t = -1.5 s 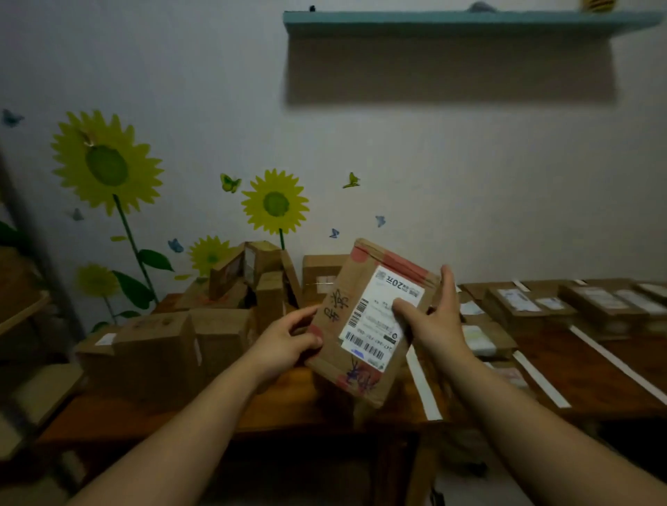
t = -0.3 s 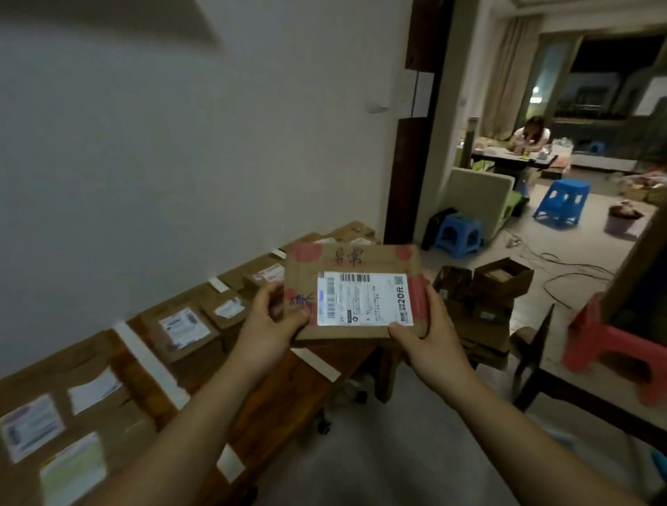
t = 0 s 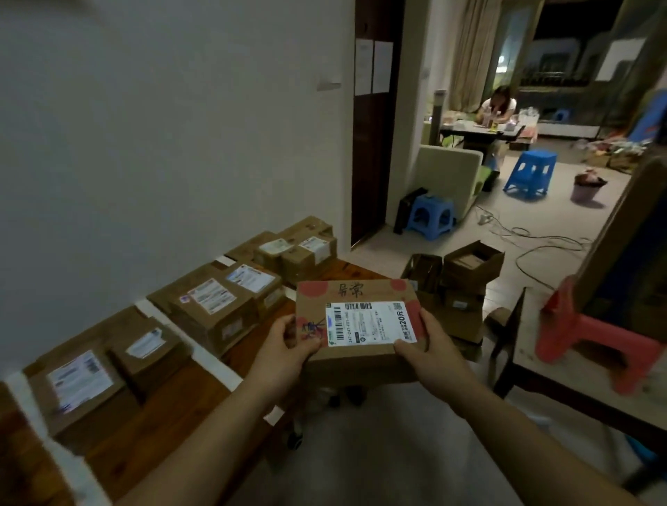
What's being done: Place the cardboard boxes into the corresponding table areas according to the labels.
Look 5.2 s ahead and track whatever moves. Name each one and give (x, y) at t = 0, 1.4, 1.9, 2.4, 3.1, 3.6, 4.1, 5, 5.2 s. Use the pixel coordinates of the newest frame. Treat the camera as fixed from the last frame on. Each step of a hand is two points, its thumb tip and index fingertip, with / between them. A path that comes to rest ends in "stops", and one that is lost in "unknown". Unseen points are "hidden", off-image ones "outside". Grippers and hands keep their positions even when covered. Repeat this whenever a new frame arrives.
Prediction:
cardboard box with red markings: (357, 329) (340, 265) (341, 271) stops
left hand: (317, 334)/(299, 310) (343, 267)/(323, 266) (299, 260)/(278, 262) (102, 479)/outside unknown
right hand: (392, 335)/(412, 299) (360, 252)/(349, 245) (311, 242)/(296, 238) (172, 361)/(138, 343) outside unknown

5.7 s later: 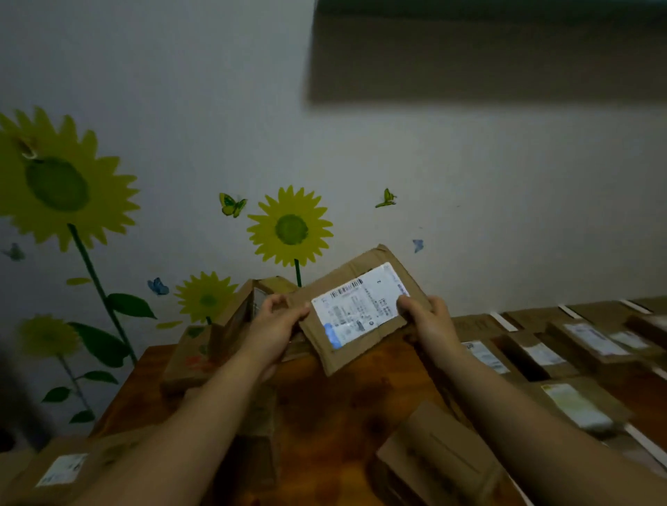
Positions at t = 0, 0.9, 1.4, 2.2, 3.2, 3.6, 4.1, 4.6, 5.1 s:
small box with blue-cornered label: (357, 309) outside outside outside outside stops
flat cardboard box with white label: (315, 324) (315, 324) (315, 324) (315, 324) (315, 324) (315, 324) (316, 319) (327, 303) (340, 275)
left hand: (308, 306)/(297, 297) outside/(629, 334) outside/(637, 333) outside (489, 429)/(444, 404) (345, 417)/(304, 401) (301, 308)/(280, 289) (303, 296)/(287, 277) (307, 286)/(299, 276)
right hand: (396, 299)/(407, 296) outside outside outside (555, 398)/(532, 383) (416, 382)/(403, 362) (314, 310)/(311, 291) (329, 293)/(329, 279) (379, 278)/(387, 260)

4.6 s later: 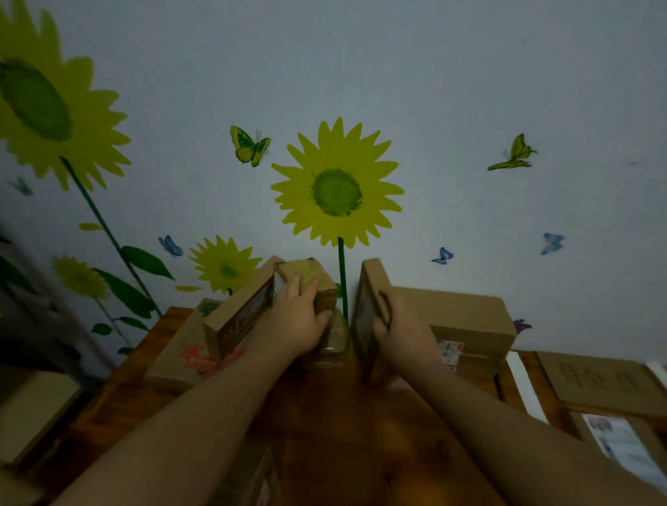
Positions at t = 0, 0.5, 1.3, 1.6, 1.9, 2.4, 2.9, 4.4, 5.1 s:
flat cardboard box with white label: (372, 316) (392, 310) hidden hidden hidden outside outside outside outside
left hand: (332, 307)/(315, 269) (321, 327)/(316, 295) unknown
right hand: (374, 313)/(379, 286) (475, 368)/(506, 321) unknown

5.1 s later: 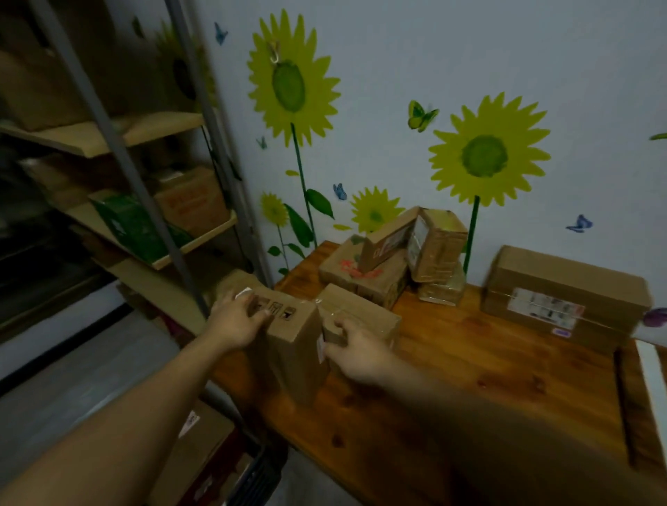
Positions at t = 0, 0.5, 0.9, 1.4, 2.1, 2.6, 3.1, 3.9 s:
taped box with red-and-blue sticker: (287, 344) (247, 362) (235, 405) outside outside outside hidden hidden
left hand: (268, 308)/(253, 289) (253, 312)/(262, 345) (261, 338)/(280, 366) (321, 484)/(344, 408) outside/(369, 415) (355, 500)/(395, 386) outside unknown
right hand: (322, 340)/(332, 315) (286, 340)/(314, 324) (299, 378)/(329, 374) outside/(442, 488) outside outside unknown

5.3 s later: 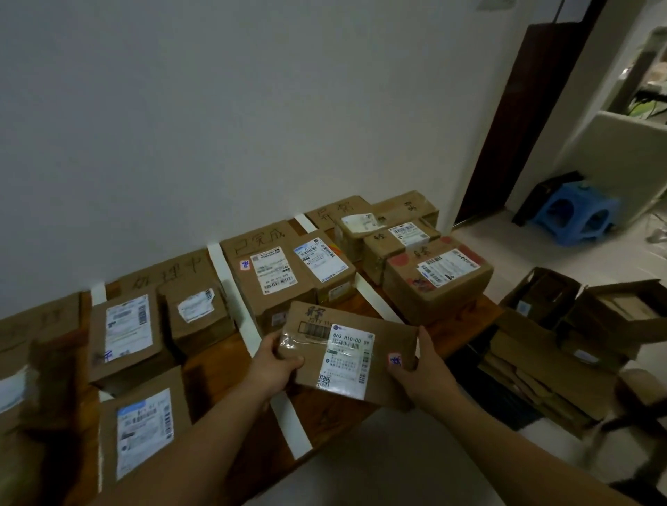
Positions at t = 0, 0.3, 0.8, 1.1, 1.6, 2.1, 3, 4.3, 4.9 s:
taped box with red-and-blue sticker: (347, 355) (350, 342) (435, 354) (478, 336) (484, 317) (475, 311) (467, 308) (473, 303) (473, 303)
left hand: (301, 359)/(285, 333) (311, 354)/(286, 333) (408, 370)/(384, 354) (465, 361)/(434, 344) (501, 356)/(455, 317) (478, 344)/(443, 309) (468, 339)/(436, 313) (321, 460)/(253, 442) unknown
right hand: (385, 357)/(418, 319) (396, 344)/(407, 304) (482, 345)/(489, 313) (529, 324)/(522, 305) (529, 329)/(511, 284) (516, 320)/(499, 278) (505, 319)/(489, 279) (394, 370)/(363, 324) outside

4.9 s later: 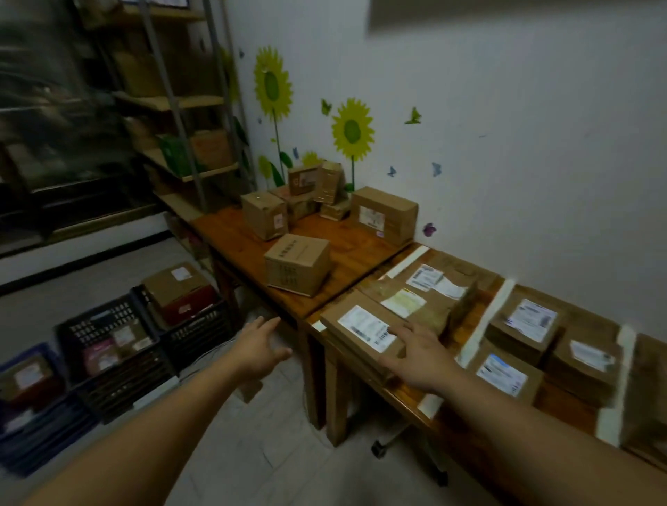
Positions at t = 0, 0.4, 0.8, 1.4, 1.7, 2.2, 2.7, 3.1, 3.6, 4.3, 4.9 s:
small box with blue-cornered label: (502, 378) (502, 378) (502, 378) (502, 378) (502, 378) (502, 378) (502, 378) (502, 378) (499, 380) (495, 383) (485, 376)
square box with printed Chinese characters: (298, 263) (298, 263) (296, 262) (302, 231) (307, 214) (305, 197) (326, 230) (378, 255) (496, 326) (602, 416) (561, 424)
left hand: (293, 346)/(279, 312) (262, 268)/(250, 250) (266, 242)/(260, 233) (265, 193)/(276, 206) (268, 202)/(273, 193) (266, 184)/(269, 180) (276, 217)/(292, 201) (329, 243)/(342, 233) (435, 306)/(459, 277) (479, 412)/(506, 381) (489, 408)/(490, 376)
right hand: (372, 351)/(387, 320) (308, 262)/(318, 248) (295, 243)/(311, 237) (302, 208)/(315, 216) (308, 199)/(313, 210) (291, 179)/(310, 166) (284, 229)/(311, 205) (322, 249)/(372, 233) (434, 326)/(477, 302) (583, 417)/(624, 396) (557, 447)/(586, 413)

